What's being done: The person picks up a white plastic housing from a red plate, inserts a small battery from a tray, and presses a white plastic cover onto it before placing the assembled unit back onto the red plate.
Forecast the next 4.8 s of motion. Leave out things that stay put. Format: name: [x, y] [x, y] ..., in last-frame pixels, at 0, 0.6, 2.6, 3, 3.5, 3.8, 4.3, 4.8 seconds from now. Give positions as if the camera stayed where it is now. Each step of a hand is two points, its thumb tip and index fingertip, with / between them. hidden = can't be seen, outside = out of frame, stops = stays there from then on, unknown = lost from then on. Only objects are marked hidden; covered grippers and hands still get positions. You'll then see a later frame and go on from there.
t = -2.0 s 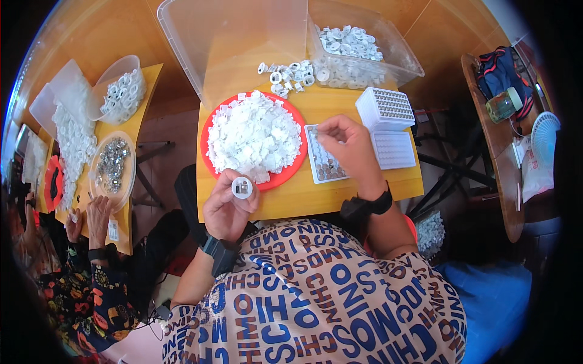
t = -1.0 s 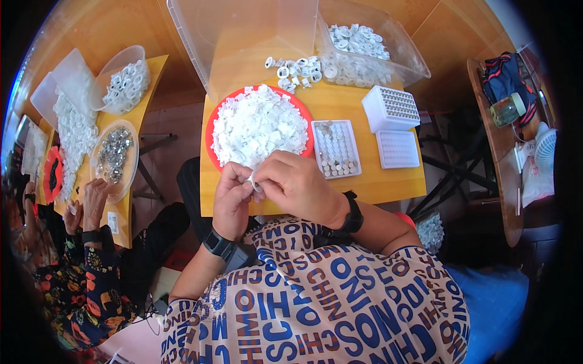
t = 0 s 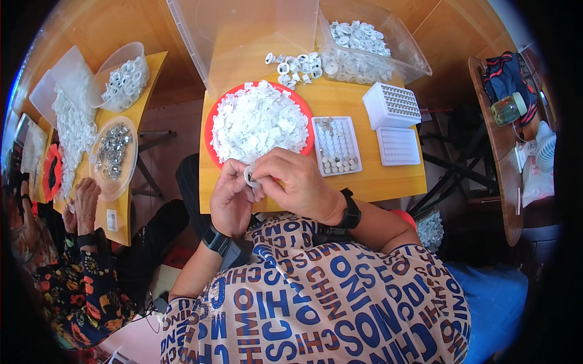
white round plastic housing: [251, 177] [253, 178] [255, 176] [257, 177] [247, 175] [248, 173] [260, 173] [262, 172]
left hand: [239, 175]/[246, 173] [242, 177]/[246, 174] [243, 173]/[250, 170] [248, 175]/[253, 173] [237, 175]/[242, 171] [237, 174]/[241, 168] [247, 169]/[255, 169] [254, 163]/[263, 162]
right hand: [265, 177]/[263, 177] [264, 179]/[267, 179] [257, 172]/[252, 167] [259, 176]/[257, 169] [307, 138]/[305, 131] [325, 150]/[326, 146] [283, 161]/[286, 148] [260, 164]/[266, 162]

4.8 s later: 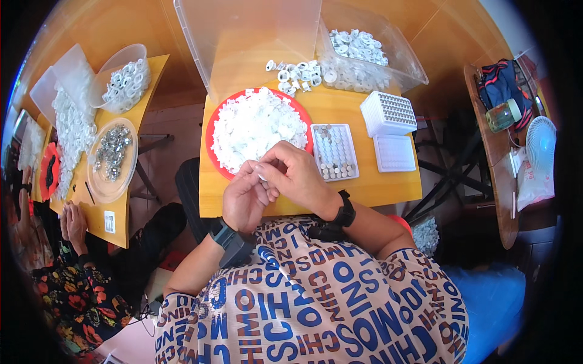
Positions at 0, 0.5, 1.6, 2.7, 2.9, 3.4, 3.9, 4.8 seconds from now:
white round plastic housing: [262, 177] [260, 180] [242, 181] [258, 190] [258, 191] [260, 191] [255, 183] [252, 175]
left hand: [255, 168]/[264, 167] [251, 170]/[260, 169] [230, 175]/[236, 174] [246, 180]/[258, 180] [247, 180]/[258, 181] [253, 179]/[261, 178] [244, 175]/[252, 176] [245, 177]/[252, 173]
right hand: [261, 169]/[267, 167] [259, 170]/[266, 168] [277, 153]/[271, 148] [264, 184]/[258, 182] [262, 188]/[258, 185] [263, 189]/[258, 186] [257, 185]/[259, 178] [260, 177]/[258, 168]

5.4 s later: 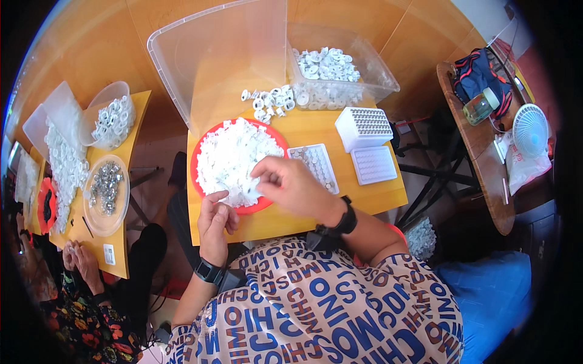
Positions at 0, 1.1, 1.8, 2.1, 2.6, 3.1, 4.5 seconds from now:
white round plastic housing: [280, 112] [279, 109] [246, 190] [238, 200] [235, 207] [234, 205] [231, 204]
left hand: [222, 206]/[227, 194] [229, 209]/[237, 202] [238, 190]/[251, 186] [226, 201]/[246, 192] [223, 212]/[240, 195] [222, 204]/[230, 196] [221, 205]/[226, 201]
right hand: [262, 184]/[258, 177] [282, 115]/[279, 109] [251, 195]/[239, 183] [245, 202]/[232, 191] [239, 223]/[232, 199] [239, 211]/[227, 196] [313, 154]/[312, 151]

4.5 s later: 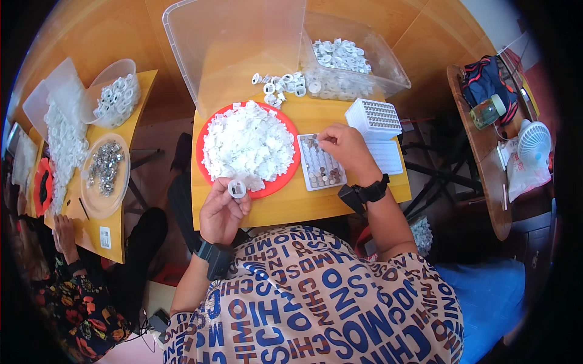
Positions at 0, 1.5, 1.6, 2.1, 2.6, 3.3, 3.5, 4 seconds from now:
white round plastic housing: [237, 189] [253, 201] [253, 201] [246, 192] stops
left hand: [227, 189]/[232, 185] [242, 194]/[248, 191] [243, 197]/[250, 194] [237, 189]/[244, 189] [234, 190]/[242, 190] [233, 191]/[242, 188] [234, 192]/[241, 189] [239, 192]/[242, 191]
right hand: [322, 144]/[321, 140] [259, 195]/[260, 191] [260, 197]/[262, 192] [317, 140]/[318, 137] [325, 151]/[324, 151] [261, 188]/[261, 185] [257, 191]/[258, 189] [260, 196]/[260, 196]

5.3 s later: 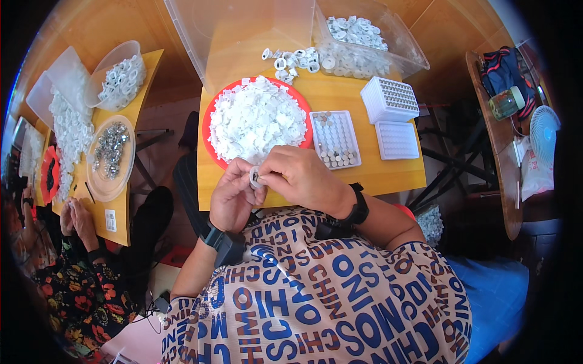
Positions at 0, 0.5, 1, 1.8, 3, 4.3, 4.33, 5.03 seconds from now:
white round plastic housing: [256, 177] [255, 177] [256, 176] [254, 175] [257, 174] [257, 179] [257, 179] [252, 164]
left hand: [247, 172]/[250, 173] [245, 171]/[249, 172] [246, 170]/[251, 172] [243, 171]/[249, 172] [246, 170]/[253, 170] [248, 167]/[254, 168] [248, 166]/[255, 168] [242, 165]/[247, 159]
right hand: [266, 178]/[269, 177] [266, 177]/[268, 174] [265, 178]/[266, 176] [260, 176]/[262, 173] [262, 171]/[262, 168] [253, 167]/[256, 164] [252, 166]/[256, 164] [250, 168]/[254, 156]

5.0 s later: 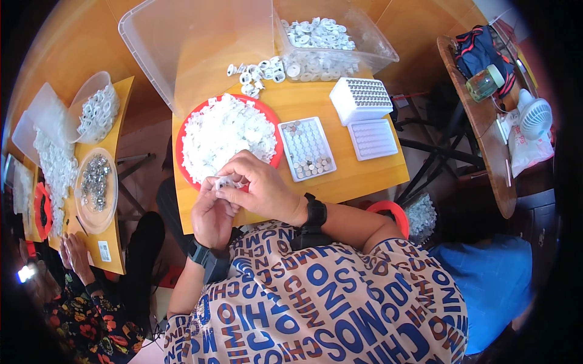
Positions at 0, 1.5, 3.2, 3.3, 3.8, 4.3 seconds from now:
white round plastic housing: [225, 184] [220, 190] [232, 197] stops
right hand: [223, 189]/[225, 176] [260, 154]/[261, 151] [238, 190]/[235, 190] [239, 190]/[235, 190] [241, 191]/[235, 191] [233, 193]/[233, 190]

